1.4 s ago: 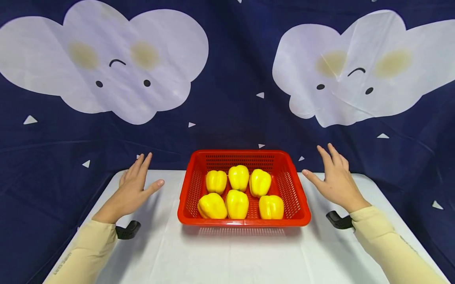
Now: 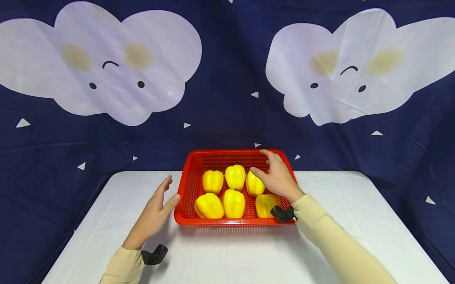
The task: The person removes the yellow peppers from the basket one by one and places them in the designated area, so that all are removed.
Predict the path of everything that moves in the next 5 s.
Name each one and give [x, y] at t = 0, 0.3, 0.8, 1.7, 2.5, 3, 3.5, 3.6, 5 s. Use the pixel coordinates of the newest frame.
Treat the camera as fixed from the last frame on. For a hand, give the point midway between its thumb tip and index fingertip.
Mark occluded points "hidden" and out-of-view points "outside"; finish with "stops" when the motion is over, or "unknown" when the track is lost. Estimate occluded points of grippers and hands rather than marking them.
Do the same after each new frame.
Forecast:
left hand: [175, 185] [179, 188] [186, 192] [191, 195] stops
right hand: [257, 159] [247, 159] [233, 161] [215, 169] [209, 180] [209, 180] [209, 180] [209, 180] [215, 174]

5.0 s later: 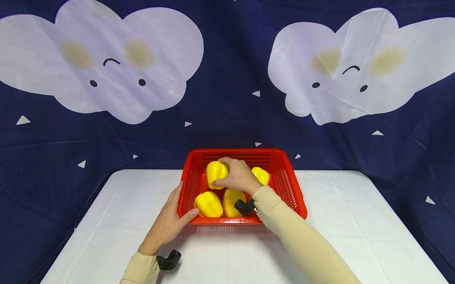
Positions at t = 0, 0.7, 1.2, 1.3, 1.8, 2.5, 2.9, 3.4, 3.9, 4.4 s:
yellow bell pepper: [218, 174] [229, 175] [246, 174] [251, 173] [269, 170] [290, 165] [299, 163] [305, 163] [306, 167] [305, 173]
right hand: [215, 173] [228, 174] [245, 172] [249, 171] [269, 168] [291, 163] [301, 161] [307, 161] [309, 165] [308, 171]

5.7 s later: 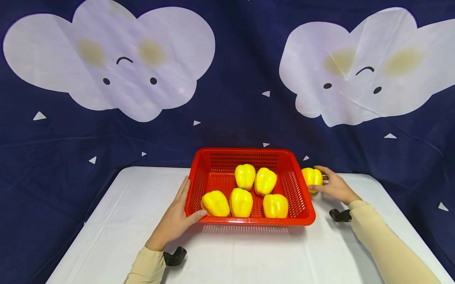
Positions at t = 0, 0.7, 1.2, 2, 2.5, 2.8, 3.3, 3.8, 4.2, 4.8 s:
right hand: [313, 177] [316, 162] [304, 156] [275, 155] [260, 157] [254, 161] [248, 164] [246, 171] [244, 175] [245, 175]

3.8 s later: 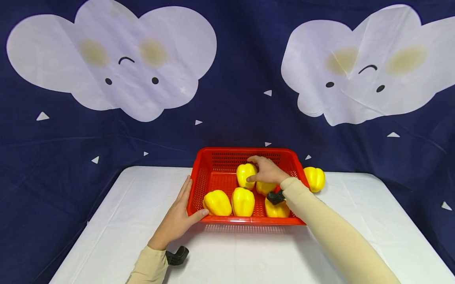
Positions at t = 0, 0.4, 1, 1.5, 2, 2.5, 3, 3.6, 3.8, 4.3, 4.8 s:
yellow bell pepper: [247, 176] [246, 176] [246, 176] [245, 173] [248, 167] [253, 166] [262, 166] [276, 167] [281, 167] [295, 168] [308, 167]
right hand: [248, 170] [246, 174] [247, 174] [245, 174] [248, 167] [254, 165] [264, 165] [278, 166] [284, 166] [298, 168] [312, 167]

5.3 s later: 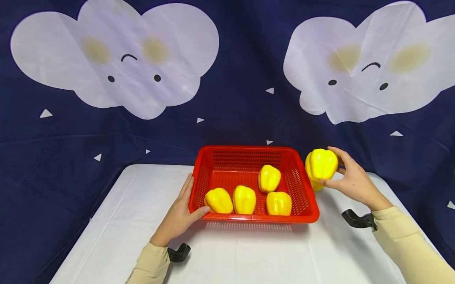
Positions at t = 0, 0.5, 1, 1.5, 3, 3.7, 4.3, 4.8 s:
yellow bell pepper: [321, 165] [332, 165] [339, 167] [343, 170] [340, 180] stops
right hand: [326, 164] [335, 165] [343, 166] [346, 170] [344, 180] [342, 180] [341, 180] [344, 177]

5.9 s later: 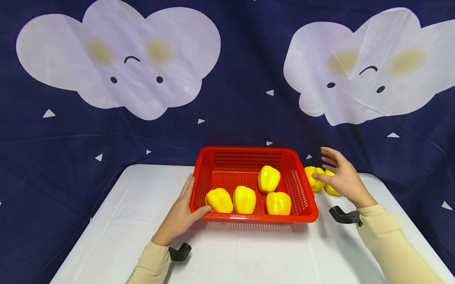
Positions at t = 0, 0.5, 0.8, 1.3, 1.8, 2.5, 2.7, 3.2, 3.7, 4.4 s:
yellow bell pepper: [269, 179] [269, 179] [269, 179] [269, 179] [269, 178] [268, 179] [268, 179] [268, 178] [266, 176] [273, 170]
right hand: [318, 161] [298, 158] [287, 158] [273, 165] [268, 173] [269, 178] [269, 179] [269, 180] [267, 176] [272, 170]

